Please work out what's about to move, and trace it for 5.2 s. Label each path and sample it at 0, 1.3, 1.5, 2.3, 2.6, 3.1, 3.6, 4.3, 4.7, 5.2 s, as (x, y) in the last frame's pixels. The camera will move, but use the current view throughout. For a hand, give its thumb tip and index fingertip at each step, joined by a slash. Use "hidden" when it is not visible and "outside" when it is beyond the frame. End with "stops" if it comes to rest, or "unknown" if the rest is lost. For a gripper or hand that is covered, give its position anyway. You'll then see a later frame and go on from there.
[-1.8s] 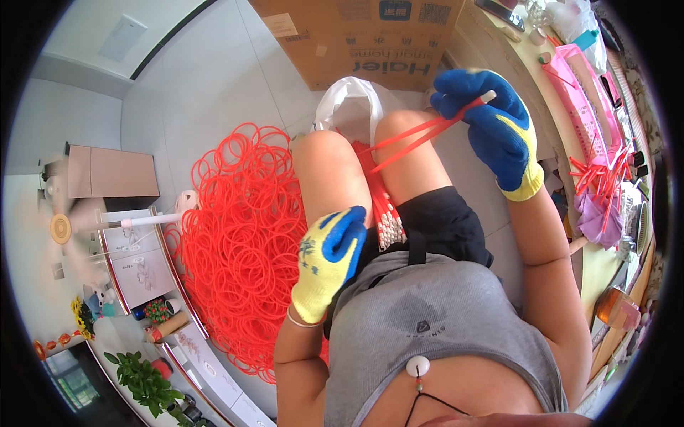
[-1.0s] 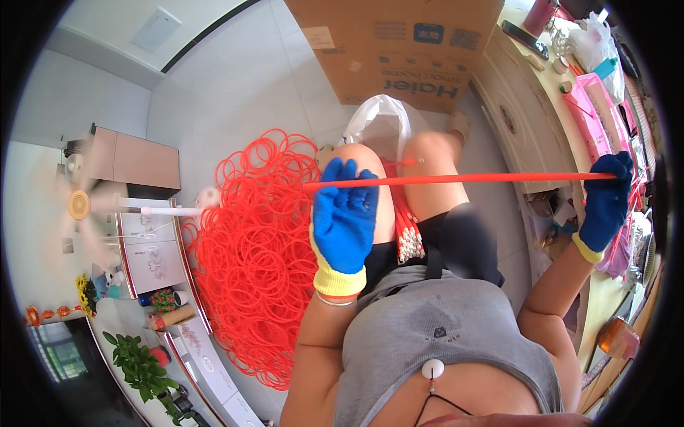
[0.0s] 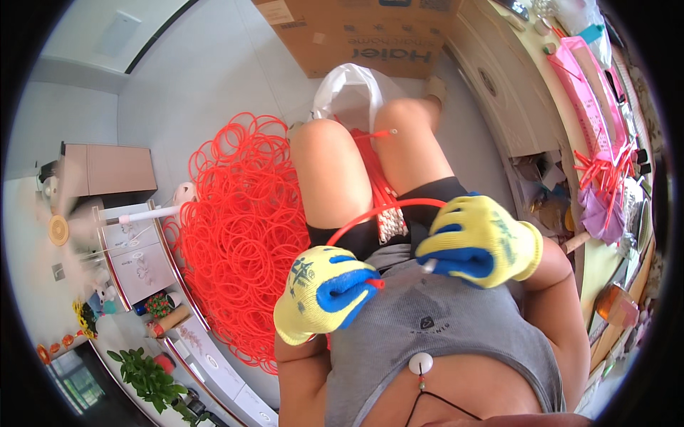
red plastic tube with white connector: (392, 205) (381, 222) (379, 221) hidden hidden hidden hidden hidden hidden hidden
red plastic tube with white connector: (367, 137) (367, 137) (367, 137) (394, 113) (503, 129) (479, 133) (449, 135) (404, 224) (391, 210) (384, 212)
left hand: (369, 290)/(371, 276) (373, 278)/(376, 267) (372, 277)/(376, 264) (323, 236)/(328, 219) (343, 151)/(374, 140) (292, 157)/(305, 141) (266, 174)/(274, 151) (252, 319)/(285, 310) (371, 282)/(371, 267) (373, 279)/(376, 271)
right hand: (442, 270)/(429, 253) (414, 273)/(393, 260) (411, 276)/(389, 260) (488, 68)/(464, 48) unknown

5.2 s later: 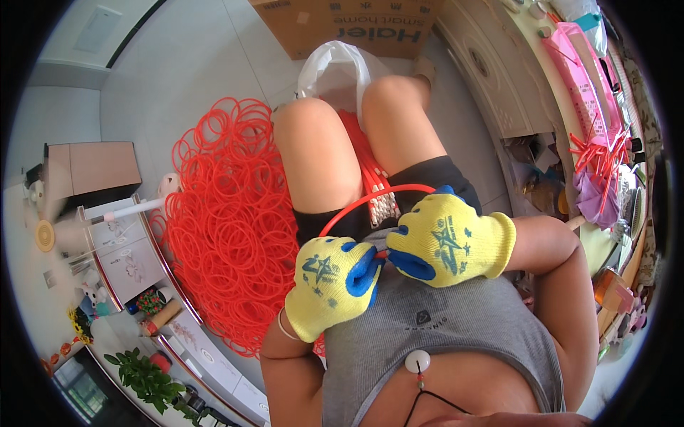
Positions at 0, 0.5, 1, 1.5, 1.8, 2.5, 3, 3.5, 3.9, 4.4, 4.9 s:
red plastic tube with white connector: (376, 194) (368, 206) (323, 200) hidden hidden hidden hidden hidden hidden hidden hidden
red plastic tube with white connector: hidden hidden hidden hidden (484, 105) (410, 138) (386, 195) (378, 197) (373, 195) (371, 197) (224, 225)
left hand: (367, 267)/(370, 259) (362, 268)/(363, 254) (283, 269)/(272, 255) (260, 252)/(248, 237) (363, 225)/(370, 205) (229, 166)/(241, 165) (356, 286)/(358, 269) (368, 265)/(371, 251) (366, 255)/(371, 243) (373, 262)/(377, 246) (214, 277)/(204, 268)
right hand: (412, 256)/(388, 239) (412, 263)/(385, 247) (400, 198)/(372, 168) (388, 193)/(369, 180) unknown

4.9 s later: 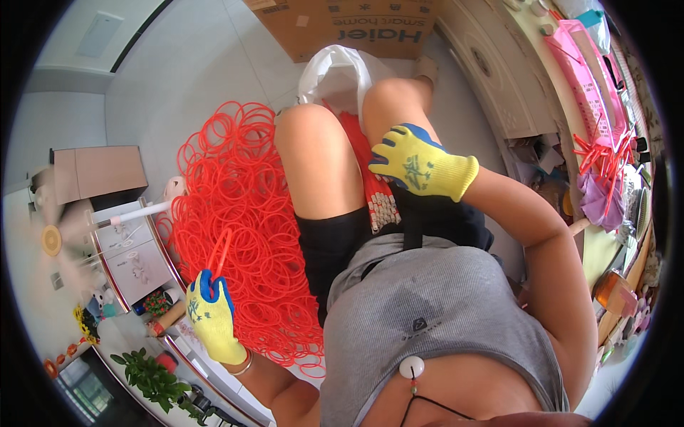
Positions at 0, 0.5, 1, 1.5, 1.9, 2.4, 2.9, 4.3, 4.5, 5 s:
red plastic tube with white connector: hidden hidden (473, 116) (516, 166) (500, 165) (470, 111) (423, 121) (384, 201) (380, 202) (376, 199)
left hand: (219, 281)/(209, 272) (274, 242)/(266, 228) (350, 197)/(375, 182) (332, 152)/(356, 147) (309, 153)/(335, 135) (260, 173)/(273, 149) (244, 173)/(250, 146) (365, 280)/(358, 270) (369, 277)/(369, 264) (370, 275)/(372, 268)
right hand: (396, 178)/(376, 167) (391, 176)/(383, 162) (641, 137)/(623, 97) (653, 198)/(651, 176) (648, 194)/(647, 174) (592, 116)/(575, 73) (581, 95)/(578, 94) (421, 269)/(415, 250) (406, 270)/(404, 252) (413, 269)/(392, 248)

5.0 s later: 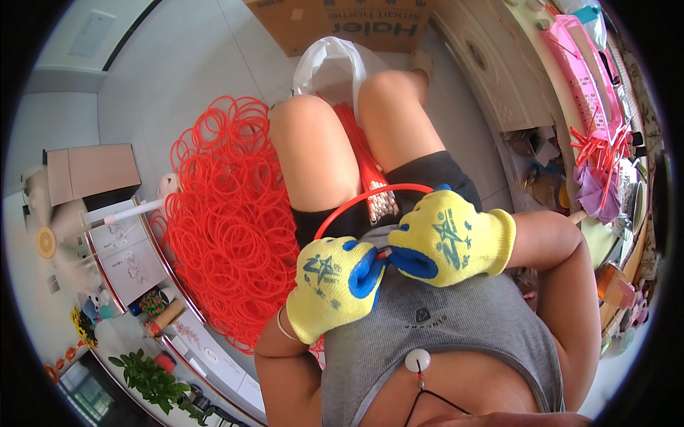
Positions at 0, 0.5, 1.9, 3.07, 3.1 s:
left hand: (369, 269)/(372, 261) (371, 264)/(371, 252) (211, 268)/(205, 264) (195, 198)/(193, 175) (196, 199)/(194, 177)
right hand: (413, 261)/(391, 241) (419, 258)/(392, 239) (381, 158)/(366, 146) (552, 105)/(533, 86) (553, 106)/(532, 84)

